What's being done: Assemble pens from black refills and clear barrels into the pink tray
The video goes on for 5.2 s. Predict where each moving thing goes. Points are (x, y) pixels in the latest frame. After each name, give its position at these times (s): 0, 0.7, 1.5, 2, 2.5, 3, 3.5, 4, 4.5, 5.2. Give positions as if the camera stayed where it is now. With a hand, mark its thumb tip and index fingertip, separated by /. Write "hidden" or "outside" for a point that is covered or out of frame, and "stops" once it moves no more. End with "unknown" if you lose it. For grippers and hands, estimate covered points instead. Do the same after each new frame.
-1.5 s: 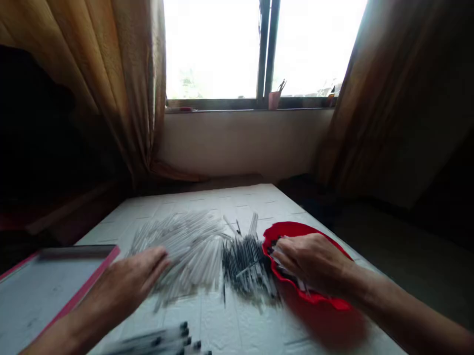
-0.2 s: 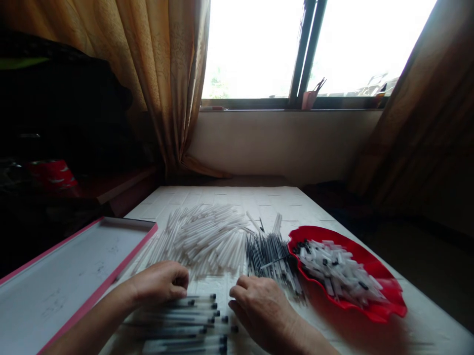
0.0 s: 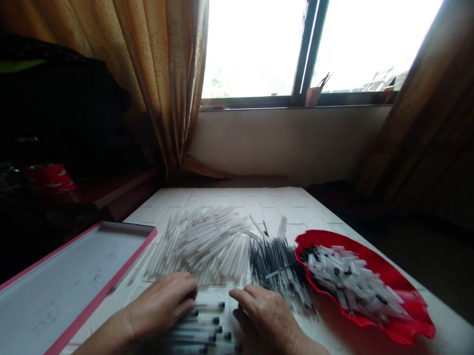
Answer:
clear pen with black tip: (202, 306) (222, 294) (224, 283) (225, 284) (224, 284) (225, 284) (225, 281) (225, 283) (227, 288) (213, 277)
left hand: (192, 300)/(193, 305) (207, 296)/(210, 291) (207, 285)/(203, 290) (206, 291)/(207, 285) (208, 293)/(209, 283) (209, 292)/(210, 284) (208, 286)/(210, 290) (207, 290)/(211, 293) (209, 293)/(212, 298) (206, 285)/(206, 291)
right hand: (242, 311)/(233, 303) (243, 294)/(243, 308) (249, 280)/(249, 292) (254, 280)/(252, 284) (253, 280)/(250, 283) (254, 279)/(250, 281) (255, 279)/(250, 280) (333, 249)/(332, 243) (250, 288)/(248, 294) (335, 234)/(333, 232)

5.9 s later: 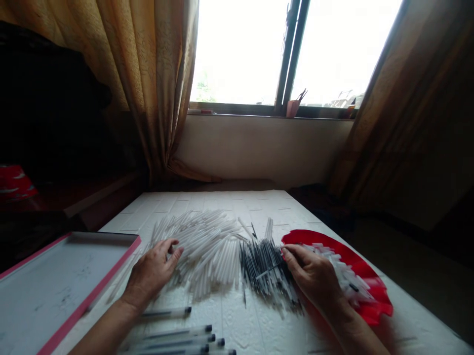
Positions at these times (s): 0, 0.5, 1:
clear pen with black tip: (164, 313) (164, 313) (193, 308)
left hand: (177, 247)/(177, 246) (153, 310)/(160, 302) (176, 309)/(181, 307)
right hand: (285, 250)/(279, 248) (277, 259)/(270, 256) (254, 288)/(248, 294)

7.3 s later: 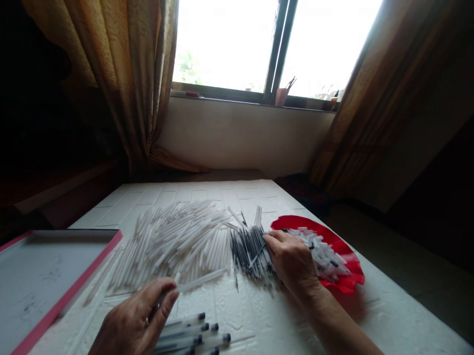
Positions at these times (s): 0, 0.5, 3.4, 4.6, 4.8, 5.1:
clear pen barrel: (196, 283) (187, 290) hidden (154, 304) stops
right hand: (269, 239)/(262, 241) (251, 256)/(246, 259) (250, 264)/(244, 259) (265, 246)/(257, 243) (262, 252)/(254, 248) (254, 265)/(244, 264)

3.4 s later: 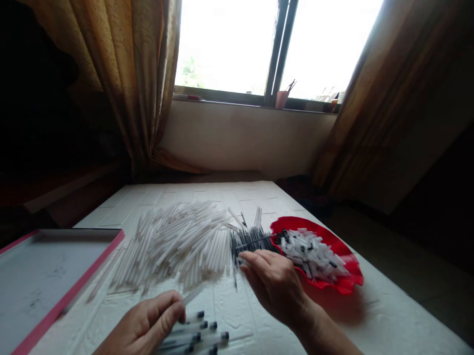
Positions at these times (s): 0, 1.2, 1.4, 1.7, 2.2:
right hand: (248, 263)/(242, 258) (263, 246)/(256, 243) (259, 251)/(252, 248) (251, 265)/(242, 264) (239, 300)/(240, 313)

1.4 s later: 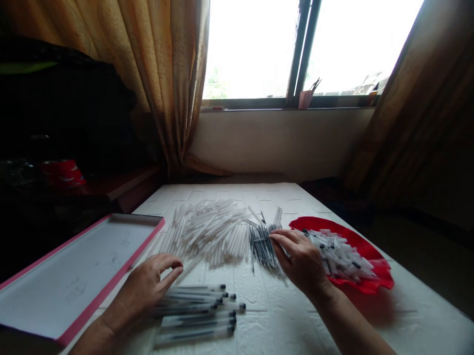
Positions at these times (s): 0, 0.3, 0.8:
left hand: (180, 265)/(181, 268) (173, 298)/(178, 285) (206, 286)/(210, 273)
right hand: (274, 239)/(268, 237) (266, 248)/(259, 248) (255, 278)/(257, 288)

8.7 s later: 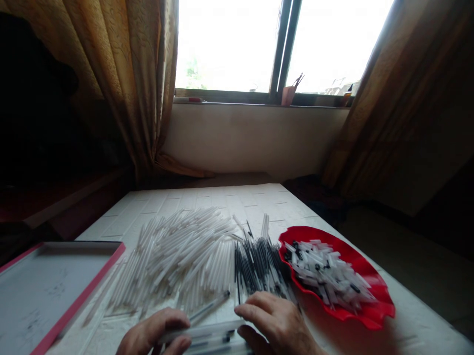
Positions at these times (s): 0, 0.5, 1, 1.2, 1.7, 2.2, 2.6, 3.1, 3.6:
clear pen with black tip: (207, 331) (203, 341) (198, 350) (200, 322) (200, 316) (185, 304) (176, 285) hidden hidden
small clear pen cap: hidden hidden hidden hidden (233, 284) (257, 254) (272, 244) (316, 233) hidden
right hand: (242, 324)/(237, 317) (237, 337)/(229, 338) (204, 345)/(202, 343) (220, 308)/(223, 316) (239, 283)/(235, 284) (262, 252)/(258, 255) (275, 242)/(271, 245) (313, 232)/(314, 232) (260, 265)/(259, 270)

